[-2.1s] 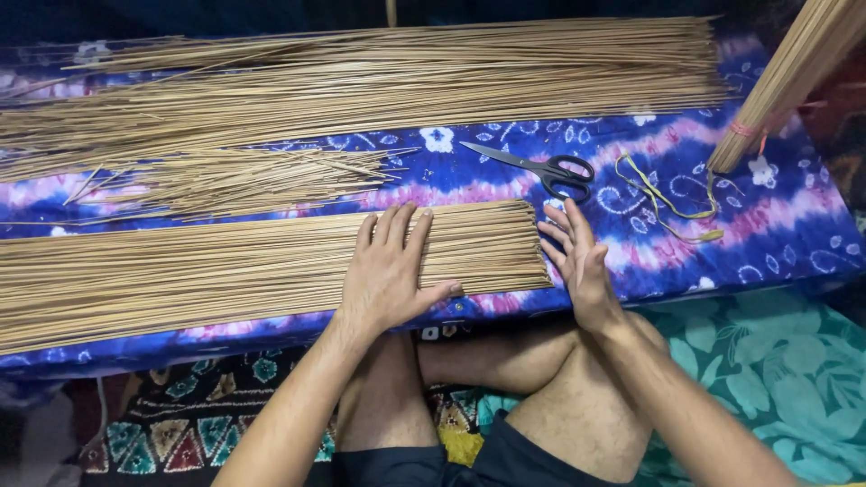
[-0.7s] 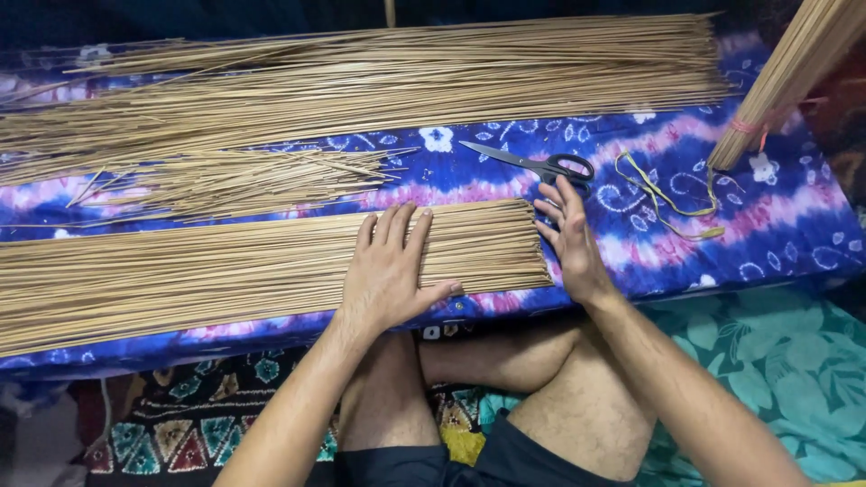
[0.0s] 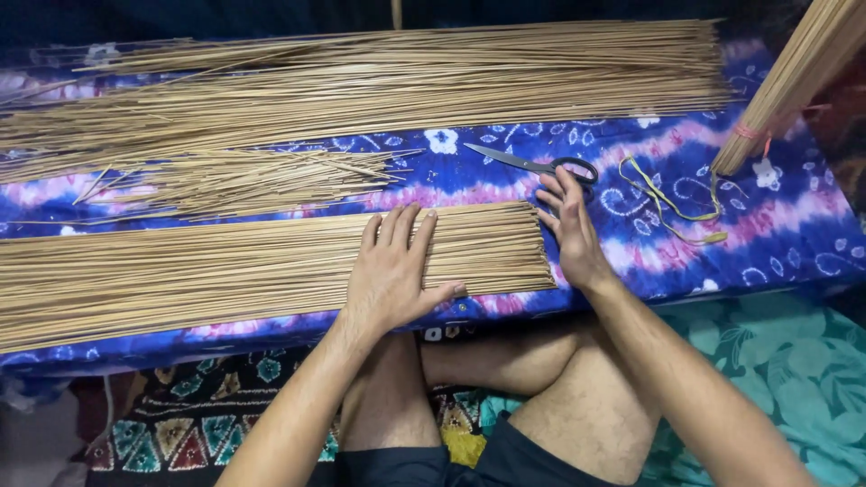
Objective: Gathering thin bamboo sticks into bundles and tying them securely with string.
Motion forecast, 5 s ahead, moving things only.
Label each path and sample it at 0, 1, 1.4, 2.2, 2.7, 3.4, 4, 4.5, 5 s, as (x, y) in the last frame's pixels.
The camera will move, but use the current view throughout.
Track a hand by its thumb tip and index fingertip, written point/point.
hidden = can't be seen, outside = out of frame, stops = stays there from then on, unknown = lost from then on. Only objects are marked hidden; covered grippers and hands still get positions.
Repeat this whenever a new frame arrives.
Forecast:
right hand: (578, 201)/(559, 167) (597, 198)/(560, 161) (587, 216)/(550, 168) (543, 216)/(538, 208) (547, 222)/(535, 211) (509, 283)/(549, 206) (515, 310)/(558, 229) (511, 319)/(559, 237) (507, 321)/(555, 238)

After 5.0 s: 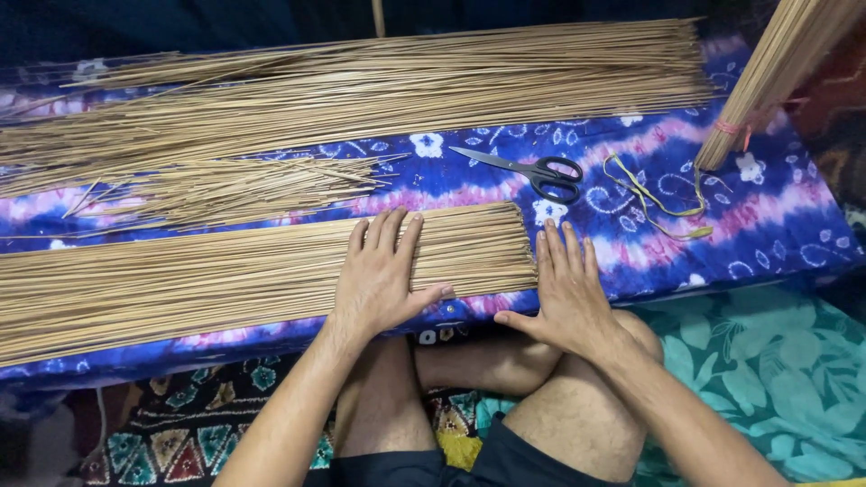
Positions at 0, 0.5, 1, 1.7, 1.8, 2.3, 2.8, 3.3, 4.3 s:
single thin bamboo stick: hidden hidden hidden hidden hidden hidden (289, 280) (318, 268) (222, 264)
left hand: (447, 292)/(417, 219) (450, 291)/(420, 218) (438, 217)/(413, 171) (379, 126)/(381, 124) (378, 124)/(381, 123) (378, 113)/(382, 108) (366, 243)/(378, 234) (293, 271)/(309, 270) (374, 233)/(373, 234)
right hand: (498, 319)/(543, 236) (517, 216)/(511, 171) (543, 183)/(518, 165) (527, 195)/(507, 167) (523, 197)/(504, 168) (519, 202)/(510, 169) (453, 229)/(452, 187) (517, 224)/(518, 220) (523, 217)/(516, 212)

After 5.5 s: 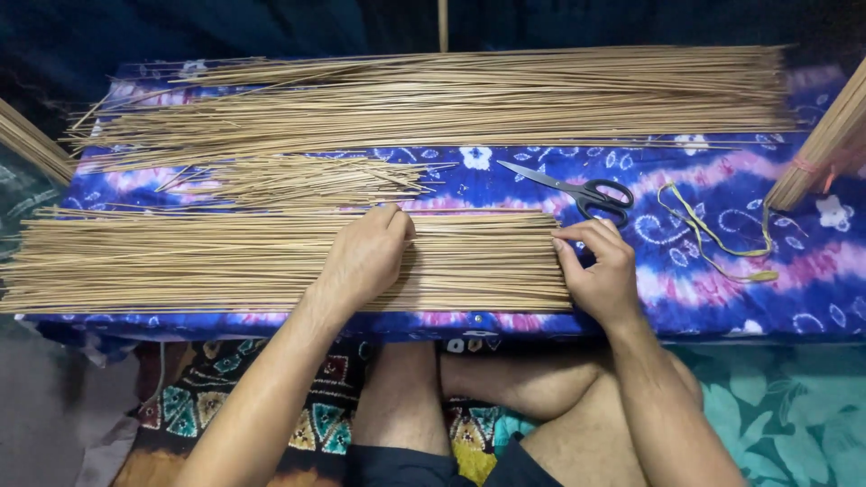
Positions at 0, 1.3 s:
single thin bamboo stick: (290, 243) (319, 284)
left hand: (403, 241)/(401, 238) (436, 268)/(437, 271)
right hand: (555, 239)/(551, 236) (609, 250)/(627, 217)

